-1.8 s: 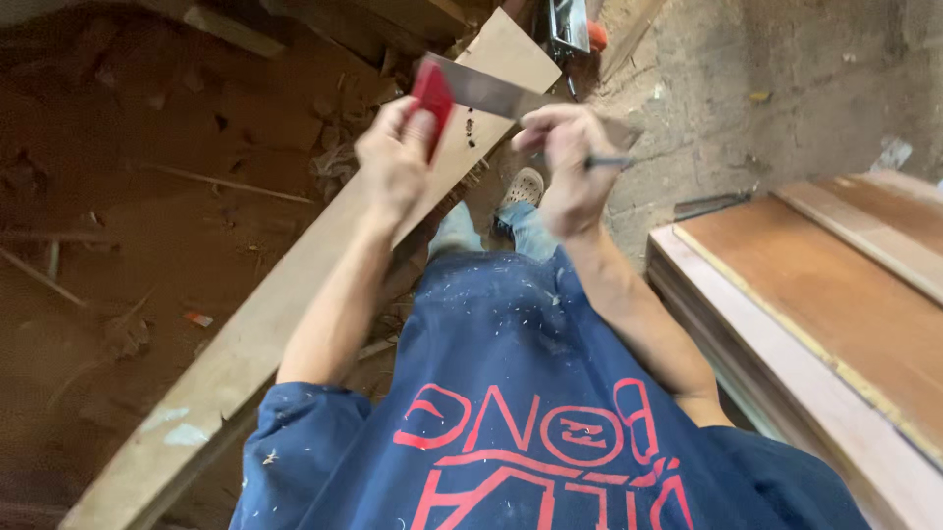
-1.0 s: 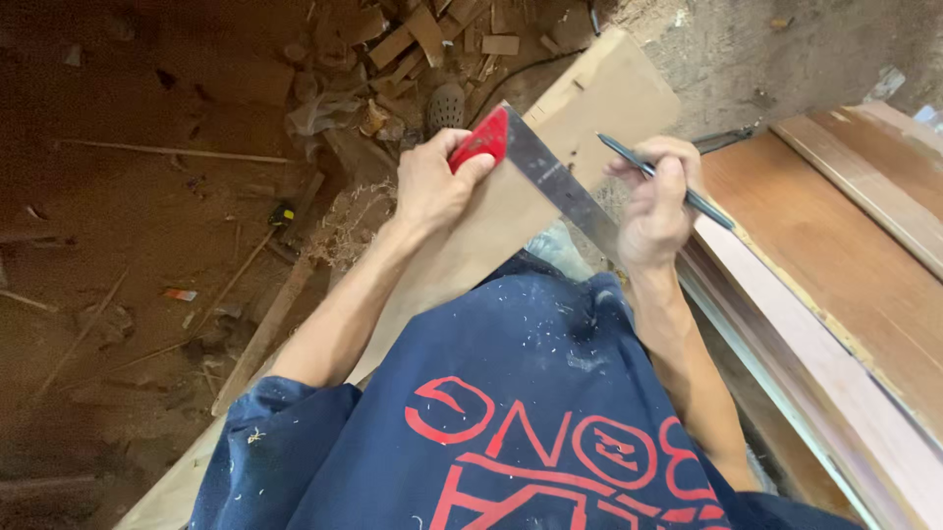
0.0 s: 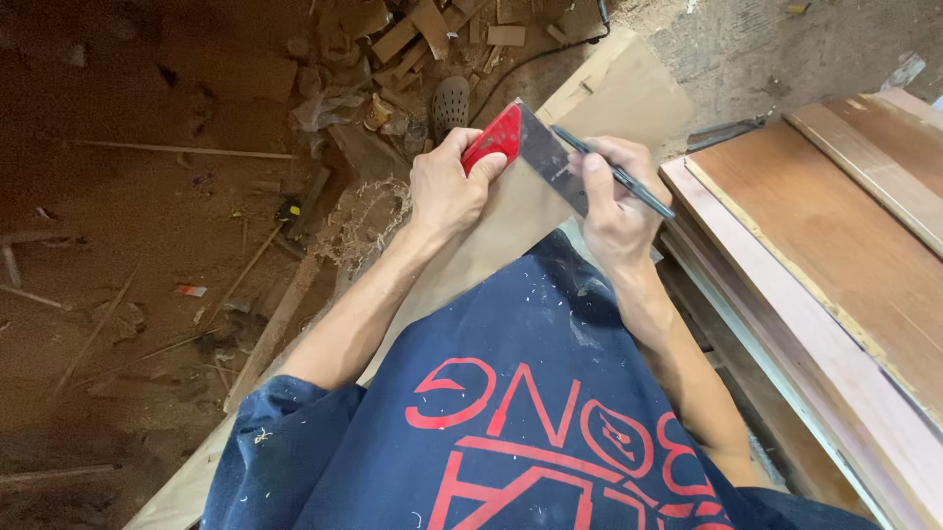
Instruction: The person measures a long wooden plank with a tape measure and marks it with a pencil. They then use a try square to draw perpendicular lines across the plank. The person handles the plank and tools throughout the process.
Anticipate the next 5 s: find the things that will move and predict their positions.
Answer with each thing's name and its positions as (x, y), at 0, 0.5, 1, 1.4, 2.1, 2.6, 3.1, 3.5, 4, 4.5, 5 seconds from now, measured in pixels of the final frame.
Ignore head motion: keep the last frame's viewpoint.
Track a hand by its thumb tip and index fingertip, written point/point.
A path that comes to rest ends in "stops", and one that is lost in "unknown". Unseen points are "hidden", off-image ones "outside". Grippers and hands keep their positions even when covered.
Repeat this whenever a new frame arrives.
try square with red handle: (538, 149) (559, 175) (567, 177) (566, 166) (564, 164) (573, 174) (549, 171) (564, 185) (574, 174) (572, 170) (569, 164)
dark marking pencil: (613, 172) (683, 258) (702, 222) (663, 219) (639, 193) (724, 259) (670, 255) (660, 228) (678, 216) (722, 228) (679, 207)
left hand: (503, 156)/(485, 137) (518, 169)/(502, 152) (521, 169)/(504, 151) (526, 166)/(509, 148) (528, 164)/(509, 148) (526, 161)/(513, 149) (596, 261)/(595, 260) (598, 287)/(606, 230) (579, 259)/(592, 204) stops
right hand: (594, 158)/(593, 146) (658, 240)/(657, 238) (675, 212)/(679, 203) (647, 208)/(648, 196) (627, 184)/(626, 168) (710, 246)/(700, 243) (613, 260)/(646, 272) (610, 231)/(637, 250) (642, 215)/(652, 238) (750, 218)/(711, 217) (671, 203)/(659, 186)

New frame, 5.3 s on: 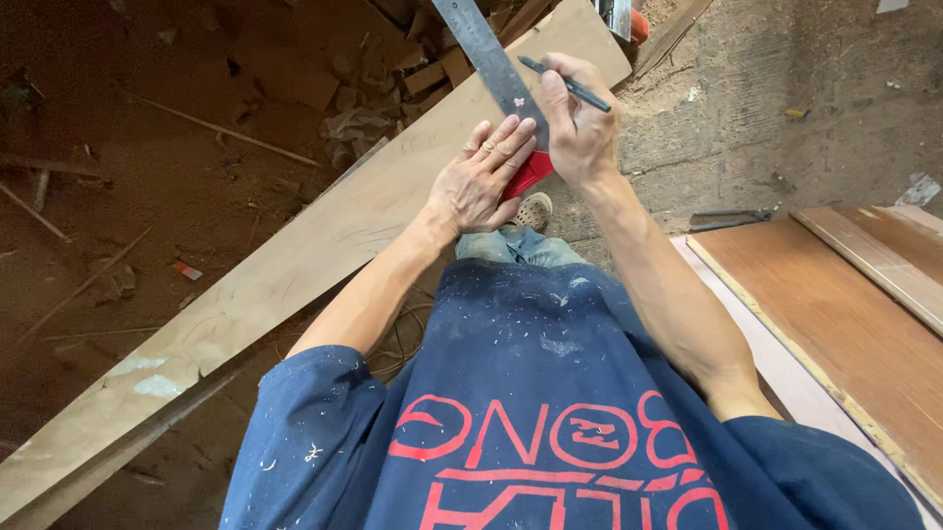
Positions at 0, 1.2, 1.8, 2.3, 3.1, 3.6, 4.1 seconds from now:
try square with red handle: (504, 85) (516, 164) (544, 143) (541, 153) (547, 142) stops
dark marking pencil: (564, 84) (705, 206) (656, 206) (628, 198) (602, 182) (597, 168) (579, 146)
left hand: (514, 200)/(528, 134) (509, 167)/(505, 157) (524, 149)/(519, 132) (518, 164)/(513, 146) (521, 152)/(516, 135) (523, 150)/(516, 134) (529, 149)/(517, 136)
right hand: (551, 73)/(548, 62) (707, 194)/(689, 182) (660, 195)/(640, 190) (636, 189)/(619, 187) (610, 171)/(594, 172) (613, 159)/(594, 159) (599, 144)/(584, 146)

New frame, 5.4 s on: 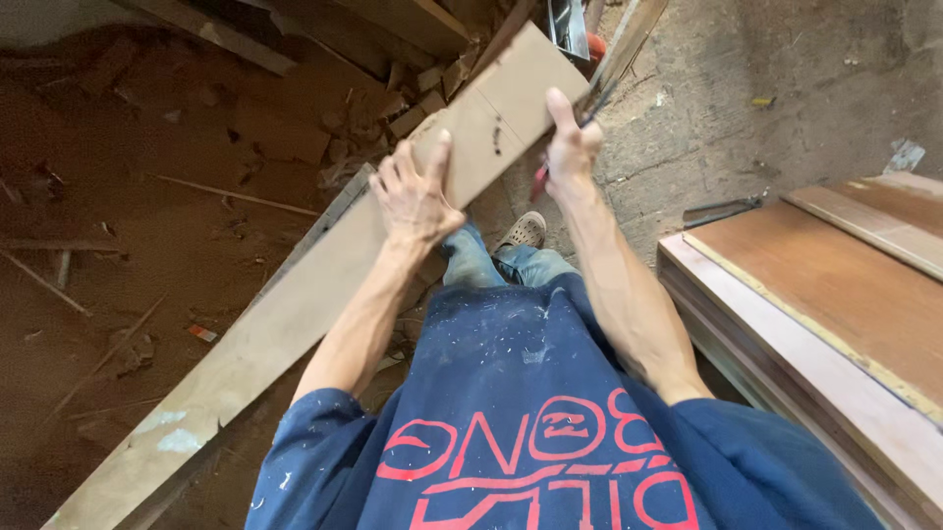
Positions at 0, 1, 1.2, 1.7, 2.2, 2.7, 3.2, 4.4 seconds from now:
try square with red handle: (578, 125) (562, 24) (562, 25) (577, 40) (621, 54) outside (392, 50) (390, 110)
dark marking pencil: (597, 106) (577, 1) (575, 7) (588, 27) (623, 74) (539, 27) (407, 36) (428, 64)
long plank with dark knot holes: (317, 287) (286, 279) (287, 285) (301, 284) (323, 270) (317, 255) (316, 248) (374, 221)
left hand: (446, 213)/(444, 128) (408, 188)/(419, 105) (409, 186)/(420, 105) (425, 203)/(423, 109) (448, 206)/(435, 127) (422, 190)/(398, 111) (428, 182)/(390, 112) (515, 99)/(444, 145)
right hand: (553, 91)/(555, 105) (500, 15)/(557, 28) (498, 17)/(556, 32) (519, 39)/(564, 54) (565, 83)/(597, 106) (518, 51)/(538, 45) (426, 36)/(430, 5) (481, 93)/(458, 50)

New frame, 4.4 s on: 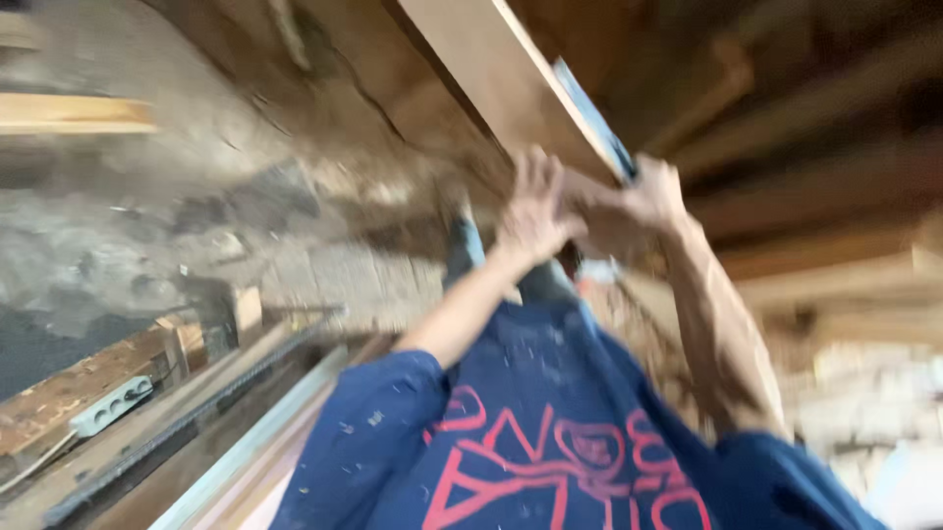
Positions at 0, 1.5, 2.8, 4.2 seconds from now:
try square with red handle: (592, 118) (424, 209) hidden hidden
long plank with dark knot holes: (494, 81) outside stops
long plank with dark saw stains: (74, 113) (74, 113) (74, 113) outside
left hand: (582, 228)/(554, 163) (464, 245)/(470, 243) (258, 256)/(280, 254) outside
right hand: (592, 201)/(626, 185) (470, 251)/(470, 231) (315, 231)/(326, 220) outside

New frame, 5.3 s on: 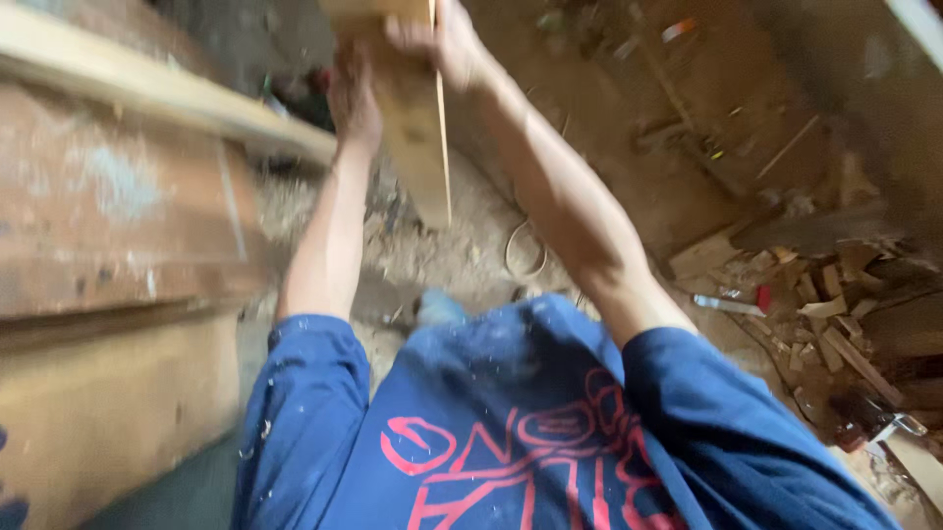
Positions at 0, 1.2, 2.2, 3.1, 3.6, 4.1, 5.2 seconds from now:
long plank with dark saw stains: (401, 81) outside (847, 224) (776, 85) (769, 55) (871, 82) outside
left hand: (365, 69)/(348, 37) (581, 56)/(599, 61) (692, 181)/(690, 195) (654, 82)/(645, 98) (655, 44)/(661, 53) (736, 85)/(745, 99) (898, 194)/outside

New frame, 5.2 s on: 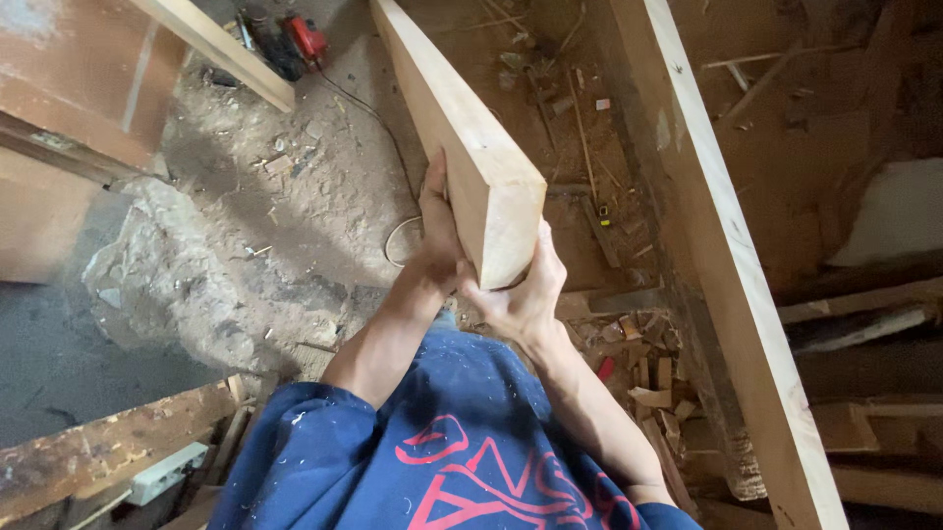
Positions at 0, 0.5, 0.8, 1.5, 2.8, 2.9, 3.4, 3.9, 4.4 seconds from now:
long plank with dark saw stains: (457, 132) (456, 162) (489, 149) (488, 124) (496, 170) (504, 171) (535, 123) (569, 166) (583, 223)
left hand: (436, 152)/(501, 153) (452, 166)/(502, 173) (453, 161)/(497, 170) (439, 121)/(475, 128) (493, 165)/(495, 170) (492, 149)/(499, 156) (503, 75)/(503, 94) (537, 127)/(537, 136) (473, 67)/(481, 92)
right hand: (465, 262)/(516, 205) (465, 290)/(566, 214) (474, 246)/(594, 212) (506, 194)/(591, 149) (527, 276)/(550, 237) (537, 273)/(550, 233) (592, 207)/(704, 226) (579, 160)/(597, 186) (589, 218)/(604, 234)

